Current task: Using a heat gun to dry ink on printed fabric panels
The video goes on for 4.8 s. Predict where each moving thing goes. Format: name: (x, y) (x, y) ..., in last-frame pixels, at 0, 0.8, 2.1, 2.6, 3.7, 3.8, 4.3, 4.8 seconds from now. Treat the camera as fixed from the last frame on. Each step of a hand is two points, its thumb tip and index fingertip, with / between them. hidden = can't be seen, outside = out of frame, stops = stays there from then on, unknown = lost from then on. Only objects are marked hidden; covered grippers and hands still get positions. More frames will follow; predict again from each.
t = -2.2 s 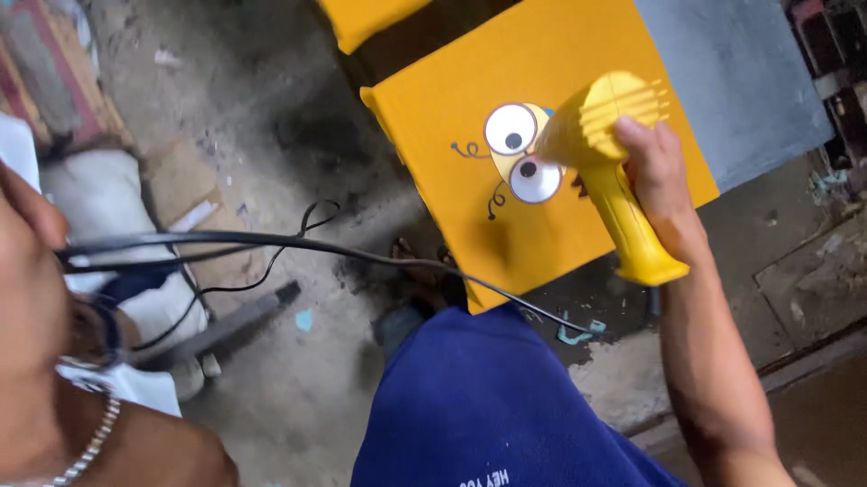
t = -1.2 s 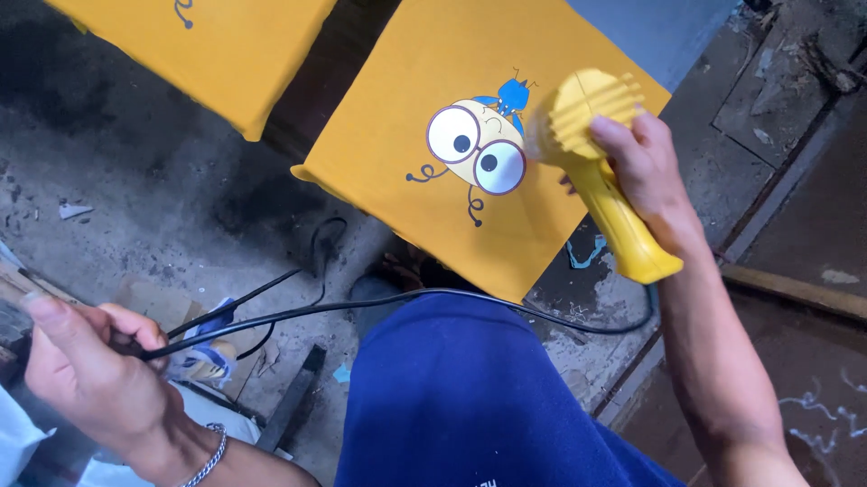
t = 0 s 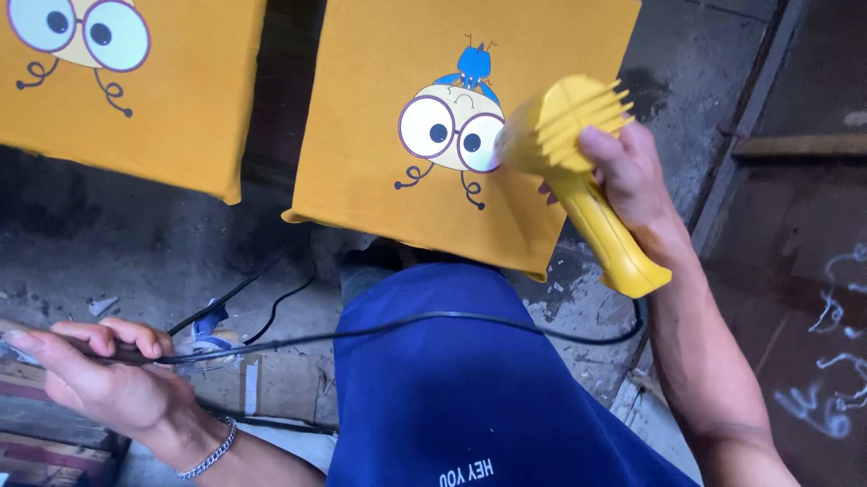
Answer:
yellow heat gun: (577, 162) (480, 174) (352, 126) (308, 160) (255, 105) (247, 72) (290, 83) (304, 65)
black and beige power cord: (244, 348) (102, 297) outside outside outside outside outside outside
left hand: (19, 343)/(108, 353) outside/(26, 293) outside outside outside outside outside outside
right hand: (580, 136)/(554, 140) (469, 152)/(467, 128) (343, 96)/(352, 107) (281, 125)/(302, 111) (223, 61)/(252, 86) (214, 28)/(250, 56) (258, 34)/(285, 58) (292, 16)/(333, 67)

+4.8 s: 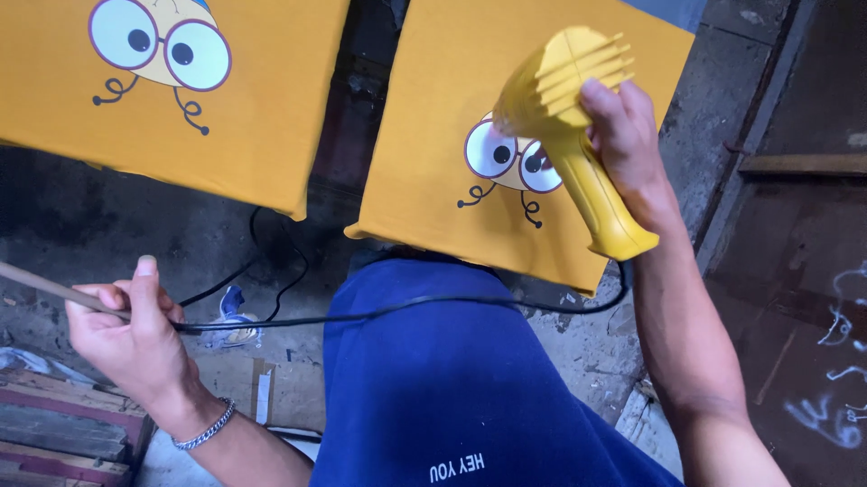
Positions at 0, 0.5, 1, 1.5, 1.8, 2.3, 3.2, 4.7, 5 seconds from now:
yellow heat gun: (572, 124) (625, 152) (607, 136) outside outside outside outside outside outside
black and beige power cord: (190, 327) (225, 298) (177, 281) outside outside outside outside outside outside
left hand: (140, 261)/(117, 307) (169, 231)/(168, 284) (58, 245)/(140, 277) outside outside outside outside outside outside
right hand: (589, 87)/(590, 124) (623, 121)/(607, 137) (643, 103)/(600, 79) outside outside outside outside outside outside

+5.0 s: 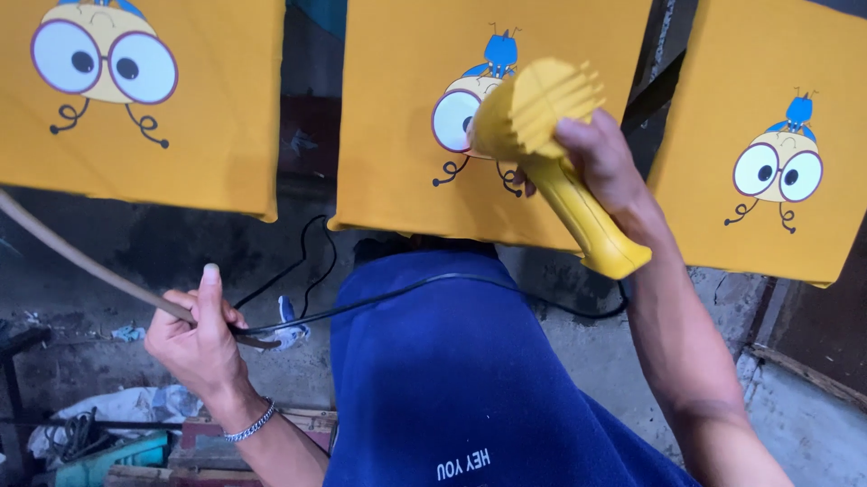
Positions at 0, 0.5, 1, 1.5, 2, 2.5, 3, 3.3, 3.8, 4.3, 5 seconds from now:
yellow heat gun: (550, 149) (495, 177) (441, 155) (449, 142) (441, 116) (501, 105) (522, 124) (491, 135) outside outside outside
black and beige power cord: (241, 331) (202, 353) (192, 359) (192, 362) (199, 359) (199, 353) (198, 319) (125, 308) outside outside outside
left hand: (208, 270)/(214, 321) (169, 295)/(185, 339) (157, 306)/(174, 345) (158, 308)/(175, 347) (169, 307)/(181, 345) (170, 300)/(184, 342) (153, 266)/(187, 306) (33, 265)/(102, 270) outside outside outside
right hand: (555, 129)/(528, 132) (477, 157)/(465, 150) (427, 135)/(421, 136) (426, 116)/(419, 117) (431, 84)/(420, 83) (487, 72)/(483, 82) (522, 85)/(499, 106) (488, 103)/(467, 110) outside outside outside

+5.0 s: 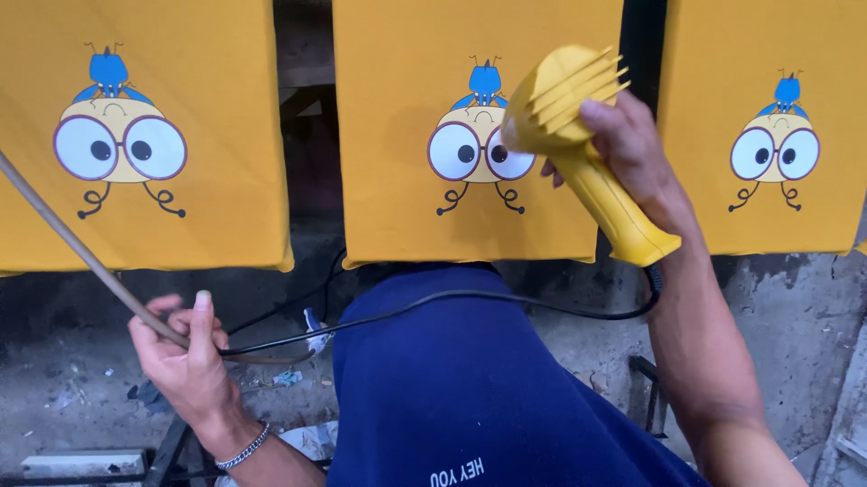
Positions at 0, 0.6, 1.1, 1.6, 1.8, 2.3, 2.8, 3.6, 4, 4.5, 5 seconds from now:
yellow heat gun: (576, 138) (601, 113) (609, 160) (567, 180) (595, 165) (518, 184) (470, 186) (444, 178) (453, 150) (491, 181) (347, 167)
black and beige power cord: (230, 352) (240, 340) (252, 337) (253, 341) (252, 339) (238, 355) (219, 376) (199, 384) (208, 377) (218, 351) (27, 417)
left hand: (201, 295)/(177, 308) (205, 279)/(220, 323) (213, 271)/(230, 314) (217, 275)/(228, 318) (219, 277)/(233, 318) (199, 292)/(216, 333) (178, 314)/(191, 356) (153, 324)/(173, 365) (169, 317)/(189, 358) (169, 303)/(137, 298) outside
right hand: (577, 104)/(558, 102) (601, 80)/(585, 78) (612, 133)/(589, 131) (568, 160)/(549, 160) (604, 140)/(579, 137) (525, 159)/(502, 159) (460, 178)/(451, 152) (421, 155)/(416, 147) (435, 121)/(434, 122) (478, 170)/(466, 156) (317, 132)/(319, 109)

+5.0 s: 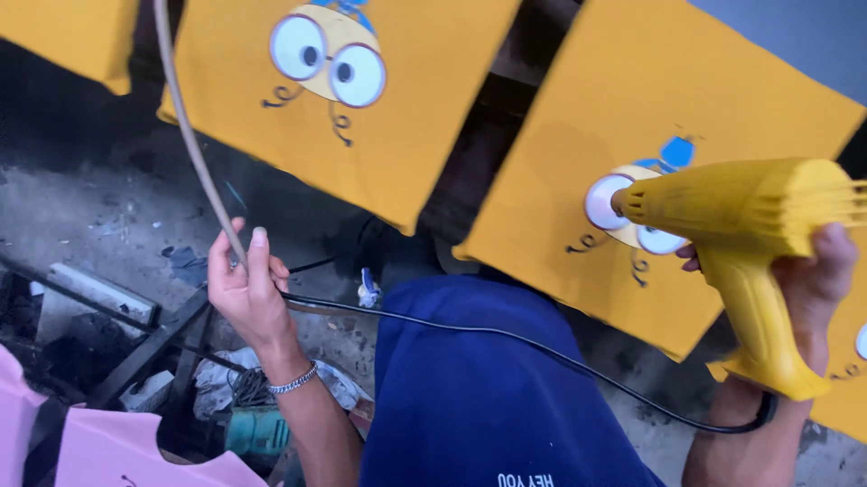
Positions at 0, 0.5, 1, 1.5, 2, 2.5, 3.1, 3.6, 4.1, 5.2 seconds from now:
yellow heat gun: (742, 243) outside outside outside outside outside outside outside outside outside
black and beige power cord: (290, 298) outside outside outside outside outside outside outside outside outside
left hand: (258, 229)/(250, 226) outside outside outside outside outside outside outside outside outside
right hand: (777, 215)/(708, 167) outside outside outside outside outside outside outside outside outside

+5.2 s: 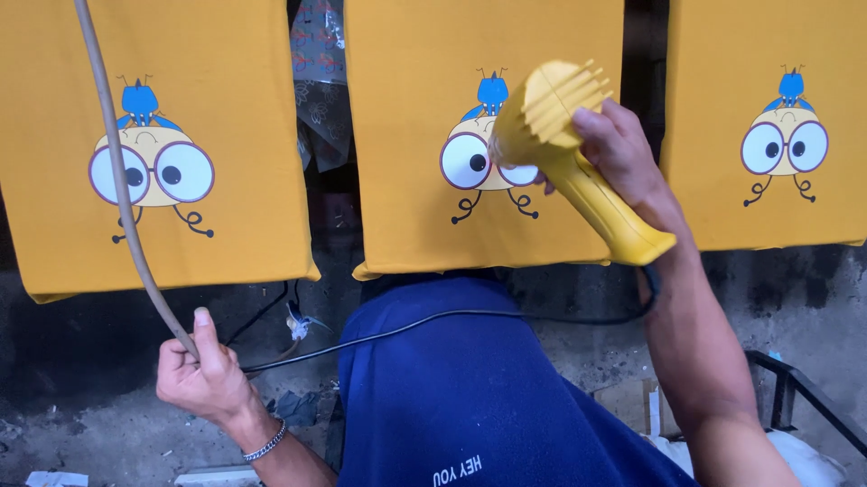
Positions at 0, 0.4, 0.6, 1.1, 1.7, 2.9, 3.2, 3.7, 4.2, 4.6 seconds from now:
yellow heat gun: (564, 146) (583, 124) (618, 125) (637, 151) (664, 153) outside outside outside outside outside
black and beige power cord: (249, 369) (256, 374) (254, 374) (264, 361) (276, 353) (531, 350) (774, 340) outside outside outside
left hand: (198, 314)/(212, 358) (204, 314)/(220, 359) (205, 312)/(220, 360) (218, 300)/(228, 348) (226, 288)/(236, 330) (500, 291)/(504, 324) (747, 291)/(741, 300) (852, 301)/(839, 319) outside/(866, 294) (862, 270)/(848, 288)
right hand: (570, 109)/(552, 119) (600, 86)/(583, 94) (629, 85)/(611, 97) (654, 111)/(628, 119) (673, 122)/(645, 125) outside outside outside outside outside

